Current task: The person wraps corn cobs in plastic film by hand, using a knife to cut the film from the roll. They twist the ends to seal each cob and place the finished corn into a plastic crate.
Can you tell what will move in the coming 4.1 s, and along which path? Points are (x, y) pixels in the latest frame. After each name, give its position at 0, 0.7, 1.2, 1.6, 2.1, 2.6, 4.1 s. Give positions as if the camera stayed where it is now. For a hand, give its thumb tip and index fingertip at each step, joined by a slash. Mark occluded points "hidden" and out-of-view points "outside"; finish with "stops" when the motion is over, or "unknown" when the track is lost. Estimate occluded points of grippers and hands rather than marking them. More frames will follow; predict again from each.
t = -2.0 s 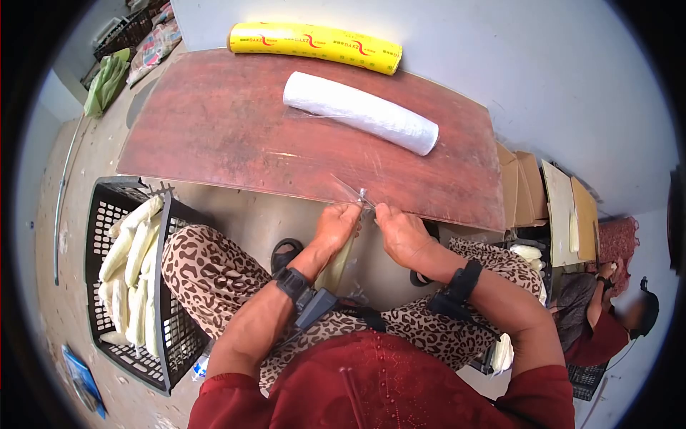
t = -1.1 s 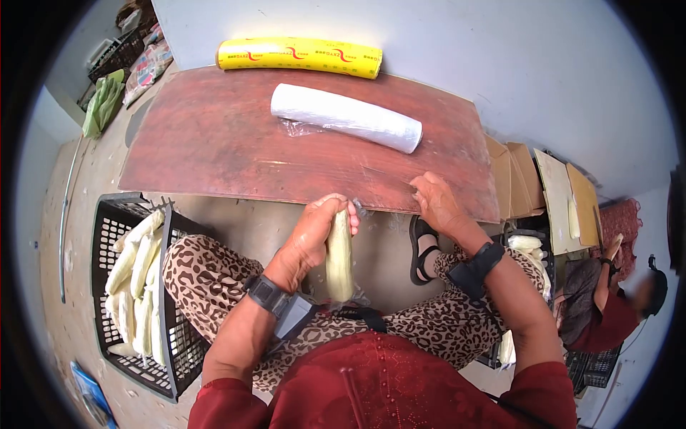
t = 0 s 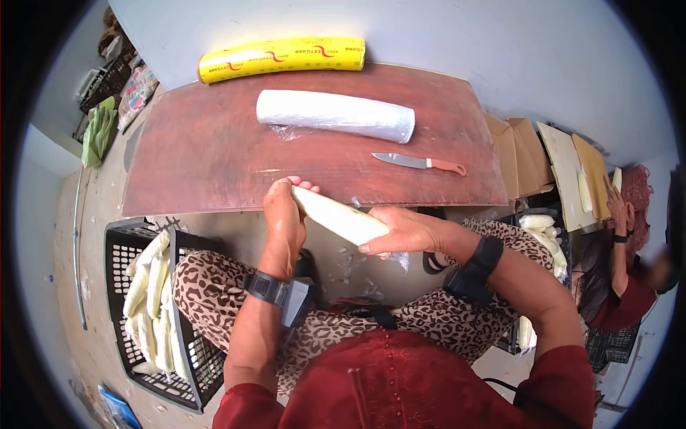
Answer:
film-wrapped corn cob: (341, 218) (378, 209) (384, 199) (367, 185) (369, 212) (358, 222) (350, 223)
left hand: (288, 178)/(298, 178) (368, 217)/(337, 191) (400, 228)/(391, 158) (383, 211)/(372, 177) (386, 221)/(393, 184) (380, 214)/(384, 181) (379, 210)/(382, 178)
right hand: (364, 251)/(369, 239) (398, 222)/(395, 229) (386, 160)/(380, 209) (390, 174)/(379, 165) (390, 148)/(391, 148) (387, 180)/(370, 152) (379, 165)/(383, 161)

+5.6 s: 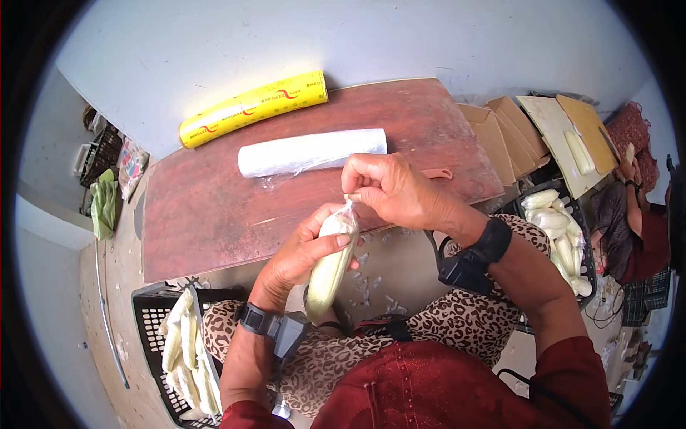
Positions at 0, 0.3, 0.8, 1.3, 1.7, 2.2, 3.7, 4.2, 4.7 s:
film-wrapped corn cob: (330, 263) (328, 266) (330, 266) (333, 258) (340, 253) (339, 253) (314, 262) (323, 258) (336, 269)
left hand: (350, 235)/(355, 214) (344, 243)/(352, 223) (349, 237)/(355, 214) (354, 241)/(342, 210) (329, 214)/(344, 202) (367, 253)/(357, 213) (311, 230)/(316, 216) (341, 241)/(314, 221) (333, 231)/(335, 216)
right hand: (355, 193)/(355, 190) (366, 157)/(365, 144) (343, 209)/(347, 208) (348, 197)/(343, 187) (351, 198)/(345, 188) (351, 198)/(345, 189) (311, 194)/(313, 181) (310, 201)/(309, 189) (333, 203)/(330, 196)

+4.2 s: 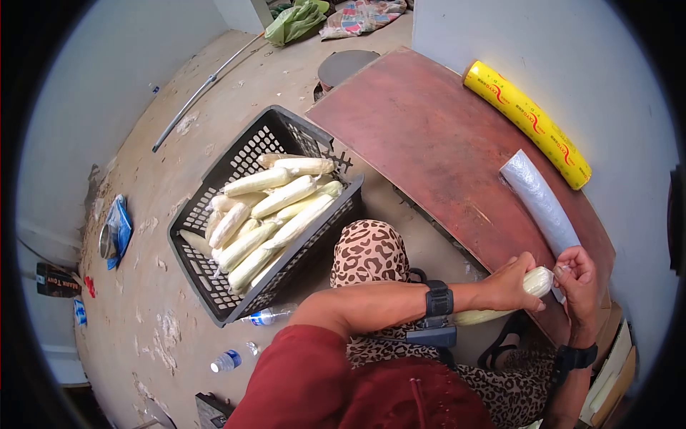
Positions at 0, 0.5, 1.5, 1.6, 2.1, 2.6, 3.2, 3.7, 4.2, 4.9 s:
film-wrapped corn cob: (512, 301) (504, 313) (490, 321) (487, 320) (479, 317) stops
knife with orange handle: (552, 293) (552, 293) (552, 293) (552, 293) (552, 293) (552, 293) (548, 288) (549, 296) (512, 293) (505, 286)
left hand: (537, 308)/(529, 272) (540, 298)/(541, 285) (527, 297)/(518, 311) (526, 296)/(517, 310) (513, 292)/(505, 305) (512, 289)/(505, 301) stops
right hand: (555, 269)/(561, 261) (552, 280)/(556, 275) (532, 293)/(534, 287) (530, 292)/(529, 285) (525, 285)/(523, 282) (523, 285)/(522, 282) (564, 299)/(569, 293) (558, 312)/(565, 312) (528, 314)/(535, 312) (521, 316)/(523, 314)

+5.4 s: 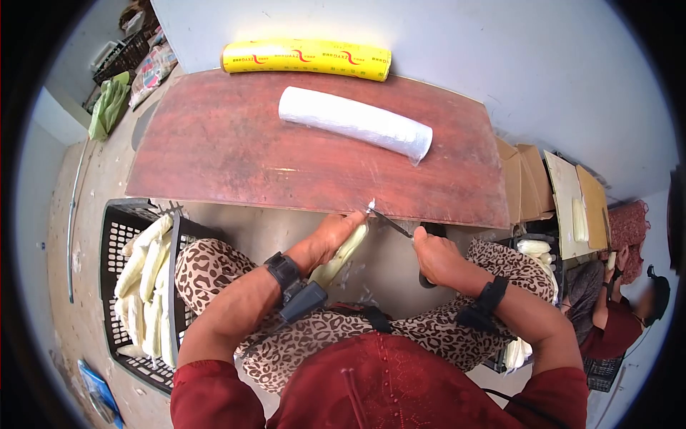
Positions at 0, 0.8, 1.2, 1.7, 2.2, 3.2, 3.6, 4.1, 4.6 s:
film-wrapped corn cob: (342, 254) (341, 255) (341, 256) (335, 269) (348, 282) (359, 270) (363, 266) (368, 254) (365, 240)
knife with orange handle: (405, 232) (385, 219) (378, 216) (384, 219) (395, 198) (420, 175) stops
left hand: (362, 214)/(365, 226) (363, 216)/(364, 227) (363, 217)/(364, 227) (362, 238)/(357, 252) (386, 254)/(381, 269) (389, 229)/(389, 247) (376, 205)/(390, 235) (392, 242)/(389, 215) (375, 198)/(385, 203)
right hand: (420, 249)/(425, 244) (397, 237)/(406, 232) (397, 234)/(400, 228) (405, 239)/(405, 231) (411, 213)/(416, 205) (387, 207)/(388, 218) (379, 227)/(384, 226) (388, 203)/(395, 206) (392, 190)/(395, 198)

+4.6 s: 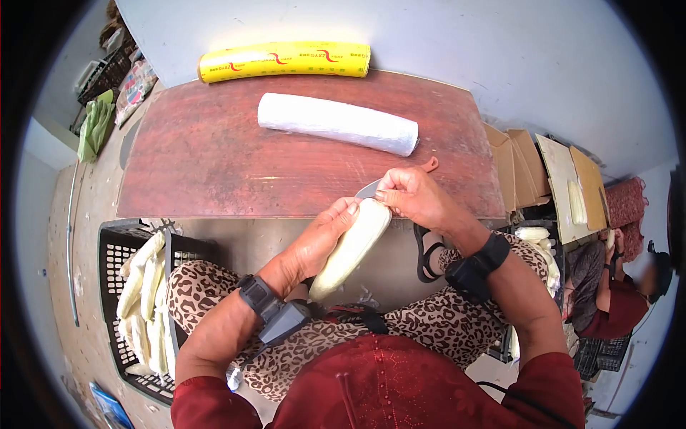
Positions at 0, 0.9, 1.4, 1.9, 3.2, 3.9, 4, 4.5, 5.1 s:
film-wrapped corn cob: (352, 249) (353, 244) (349, 240) (349, 244) (114, 316) (135, 312) (138, 309) (137, 316) (137, 316)
left hand: (358, 205)/(371, 207) (367, 222)/(375, 205) (352, 194)/(368, 191) (350, 187)/(350, 164) (112, 328)/(115, 315) (135, 320)/(142, 317) (142, 317)/(148, 317) (141, 320)/(149, 323) (119, 273)/(123, 268)
right hand: (376, 195)/(380, 202) (369, 194)/(371, 196) (368, 183)/(370, 181) (349, 217)/(349, 180) (357, 184)/(353, 172) (350, 193)/(344, 185) (349, 195)/(344, 187) (343, 197)/(338, 190) (370, 182)/(368, 175)

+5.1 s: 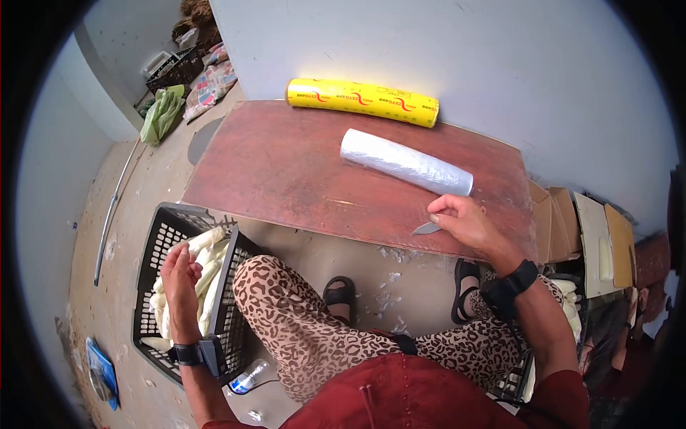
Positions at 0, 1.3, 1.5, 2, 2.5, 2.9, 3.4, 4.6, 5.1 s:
white roll of plastic film: (407, 162) (405, 167) (405, 166) (404, 167) (405, 168) (403, 169) (407, 162) (417, 133) (428, 148)
left hand: (183, 248)/(187, 246) (346, 153)/(341, 162) (347, 156)/(343, 165) (335, 168)/(336, 168) (342, 158)/(343, 172) (345, 165)/(345, 169) (342, 154)/(343, 157) (340, 80)/(342, 80) (349, 74)/(352, 77)
right hand: (433, 219)/(431, 213) (459, 189)/(453, 215) (453, 197)/(450, 211) (455, 221)/(455, 224) (453, 225)/(454, 228) (454, 226)/(453, 229) (467, 201)/(465, 203) (501, 83)/(498, 86) (534, 112)/(532, 113)

